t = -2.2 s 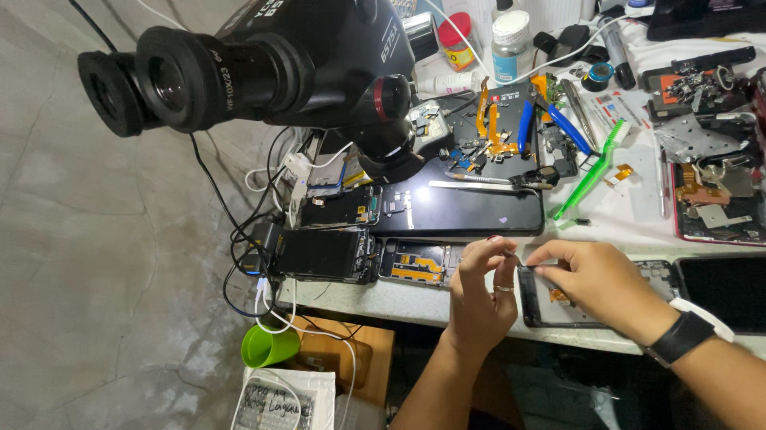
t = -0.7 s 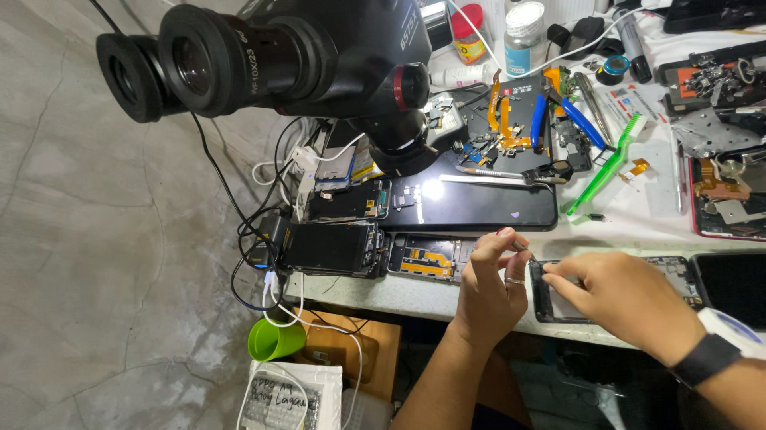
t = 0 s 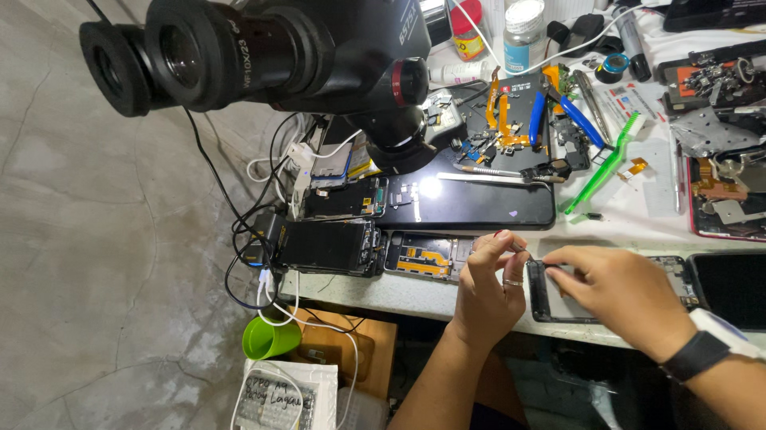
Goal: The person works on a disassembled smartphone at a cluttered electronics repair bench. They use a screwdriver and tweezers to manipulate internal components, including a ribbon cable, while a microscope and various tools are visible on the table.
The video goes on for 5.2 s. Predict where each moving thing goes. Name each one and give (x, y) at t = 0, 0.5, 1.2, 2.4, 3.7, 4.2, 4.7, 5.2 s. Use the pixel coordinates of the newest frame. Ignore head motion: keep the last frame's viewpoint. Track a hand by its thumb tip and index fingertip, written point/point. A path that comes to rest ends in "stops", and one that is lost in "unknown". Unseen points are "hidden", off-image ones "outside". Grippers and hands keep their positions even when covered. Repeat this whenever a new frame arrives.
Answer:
red-capped precision screwdriver: (517, 248) (524, 248) (517, 244) (502, 263) (523, 260) (502, 248) (507, 252) (523, 229)
left hand: (525, 252)/(507, 234) (532, 252)/(522, 238) (530, 253)/(518, 236) (506, 269)/(473, 265) (532, 264)/(515, 259) (502, 253)/(478, 245) (511, 255)/(496, 249) (533, 236)/(525, 213)
right hand: (546, 274)/(552, 263) (556, 268)/(562, 253) (637, 204)/(640, 202) (575, 324)/(572, 242) (571, 321)/(573, 245) (570, 322)/(572, 247) stops

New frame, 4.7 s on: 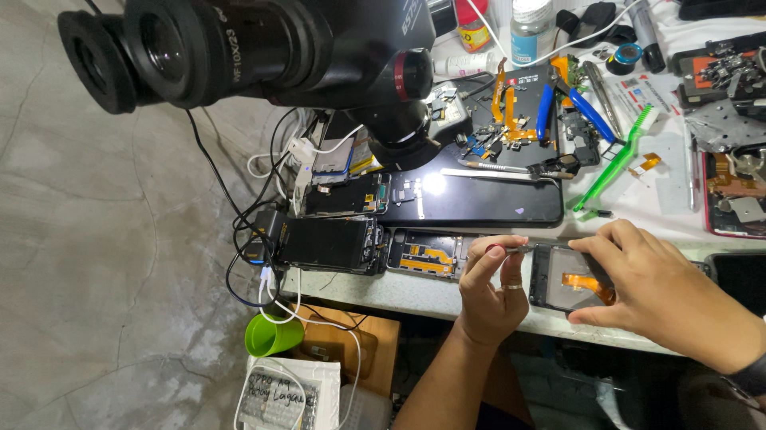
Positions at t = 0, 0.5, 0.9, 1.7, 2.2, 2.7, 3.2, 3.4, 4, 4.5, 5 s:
red-capped precision screwdriver: (510, 250) (527, 226) (536, 233) (544, 238) (541, 242) (538, 243) (541, 242) (542, 244) (547, 241) (546, 241) (553, 235)
left hand: (514, 252)/(499, 246) (537, 234)/(529, 209) (535, 241)/(539, 218) (533, 240)/(543, 217) (537, 239)/(539, 221) (543, 232)/(539, 221) (537, 235)/(540, 218) (541, 236)/(541, 220) (543, 239)/(543, 220) stops
right hand: (573, 323)/(578, 245) (573, 323)/(573, 249) (569, 326)/(568, 252) (535, 277)/(547, 249) (539, 262)/(537, 250) (538, 259)/(539, 248) (538, 258)/(540, 252) (537, 258)/(541, 253) (539, 258)/(543, 254) (541, 259)/(542, 251) (536, 252)/(547, 250)

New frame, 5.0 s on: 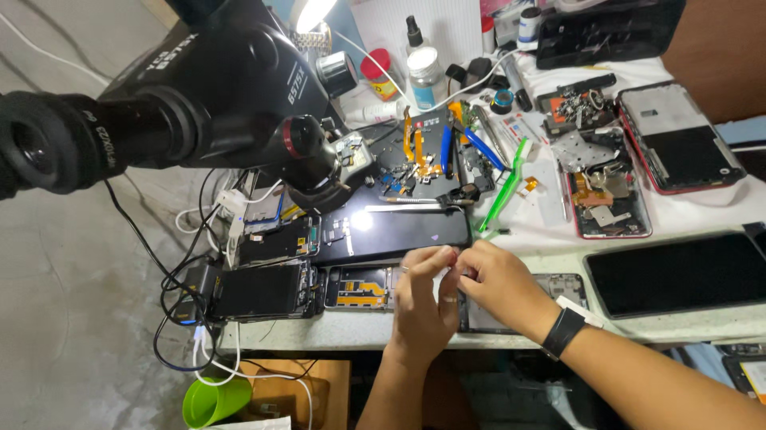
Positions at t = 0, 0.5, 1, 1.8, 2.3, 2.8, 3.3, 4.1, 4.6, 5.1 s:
red-capped precision screwdriver: (456, 264) (464, 274) (447, 264) (452, 265) (445, 270) (435, 269) (421, 267) (406, 282) (431, 303) (435, 300)
left hand: (455, 267)/(445, 251) (460, 271)/(458, 255) (451, 261)/(438, 244) (454, 268)/(439, 248) (450, 269)/(430, 249) (445, 265)/(415, 248) (427, 269)/(388, 255) (412, 288)/(373, 270) (435, 308)/(410, 299) (439, 305)/(418, 297)
right hand: (458, 277)/(467, 274) (460, 277)/(465, 272) (460, 280)/(459, 270) (459, 282)/(464, 278) (460, 287)/(461, 276) (467, 287)/(465, 276) (463, 279)/(468, 274) (485, 350)/(464, 272) (488, 334)/(464, 263) (488, 334)/(464, 267)

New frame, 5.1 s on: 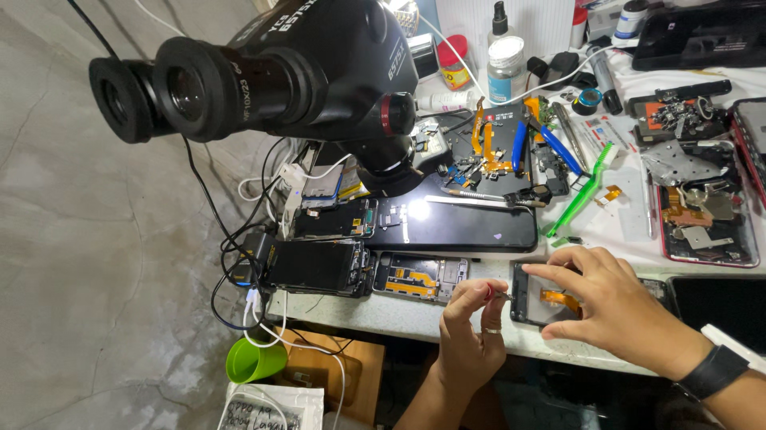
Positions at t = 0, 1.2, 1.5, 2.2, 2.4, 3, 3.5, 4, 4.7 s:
red-capped precision screwdriver: (499, 294) (518, 276) (519, 280) (512, 279) (508, 283) (522, 287) (523, 285) (511, 287) (499, 281)
left hand: (501, 299)/(484, 288) (523, 276)/(514, 261) (520, 279)/(514, 259) (518, 284)/(502, 260) (525, 284)/(505, 263) (534, 289)/(518, 265) (530, 291)/(520, 263) (531, 288)/(507, 267) (509, 283)/(473, 262)
right hand: (542, 337)/(525, 265) (521, 303)/(526, 292) (521, 304)/(527, 294) (520, 304)/(522, 293) (519, 305)/(518, 293) (524, 305)/(523, 290) (522, 306)/(523, 292) (519, 305)/(521, 297) (518, 306)/(521, 288)

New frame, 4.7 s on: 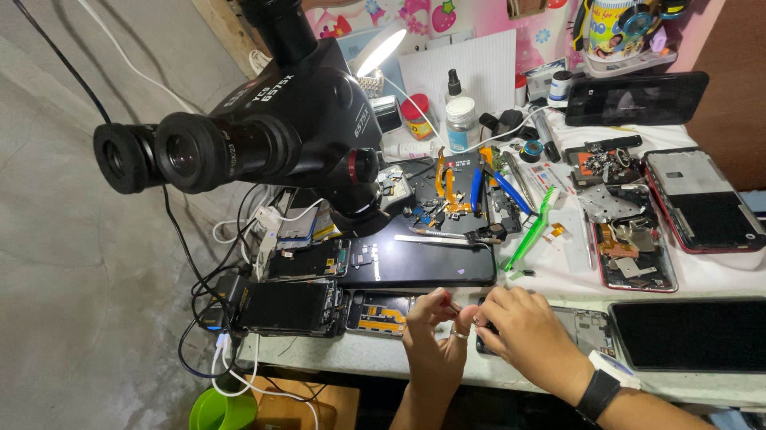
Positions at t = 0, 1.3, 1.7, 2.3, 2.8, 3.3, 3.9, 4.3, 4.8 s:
red-capped precision screwdriver: (461, 311) (445, 294) (419, 298) (433, 299) (452, 300) (473, 302) (476, 300) (438, 309) (432, 308)
phone frame with orange ribbon cable: (546, 332) (542, 332) (547, 298) (566, 286) (569, 285) (571, 283) (570, 285) (553, 306) (548, 306)
left hand: (471, 312)/(437, 293) (448, 292)/(411, 280) (416, 299)/(382, 292) (427, 302)/(394, 292) (454, 307)/(422, 300) (476, 311)/(446, 309) (478, 308)/(451, 305) (439, 312)/(412, 303) (427, 311)/(401, 289)
right hand: (481, 335)/(483, 317) (533, 362)/(507, 296) (538, 328)/(531, 266) (562, 321)/(558, 272) (567, 321)/(558, 274) (572, 317)/(564, 277) (570, 318)/(563, 281) (553, 337)/(541, 299) (534, 335)/(532, 293)

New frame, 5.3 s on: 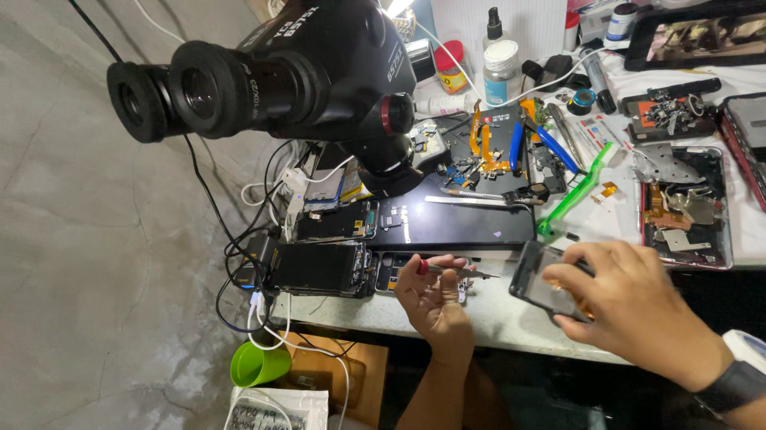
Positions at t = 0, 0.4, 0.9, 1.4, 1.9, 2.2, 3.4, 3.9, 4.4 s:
red-capped precision screwdriver: (456, 271) (458, 276) (495, 288) (498, 290) (522, 277) (524, 277) (519, 278) (520, 274) (510, 279)
phone frame with orange ribbon cable: (582, 294) (573, 283) (581, 280) (580, 280) (595, 281) stops
left hand: (449, 275)/(419, 256) (453, 278)/(425, 262) (493, 289)/(471, 272) (494, 289)/(474, 273) (515, 281)/(514, 262) (520, 281)/(517, 264) (526, 277)/(512, 265) (524, 280)/(514, 262) (517, 272)/(505, 257)
right hand: (562, 319)/(553, 274) (556, 317)/(535, 286) (535, 310)/(516, 290) (534, 312)/(516, 292) (525, 305)/(516, 285) (523, 302)/(520, 287) (520, 305)/(520, 287) stops

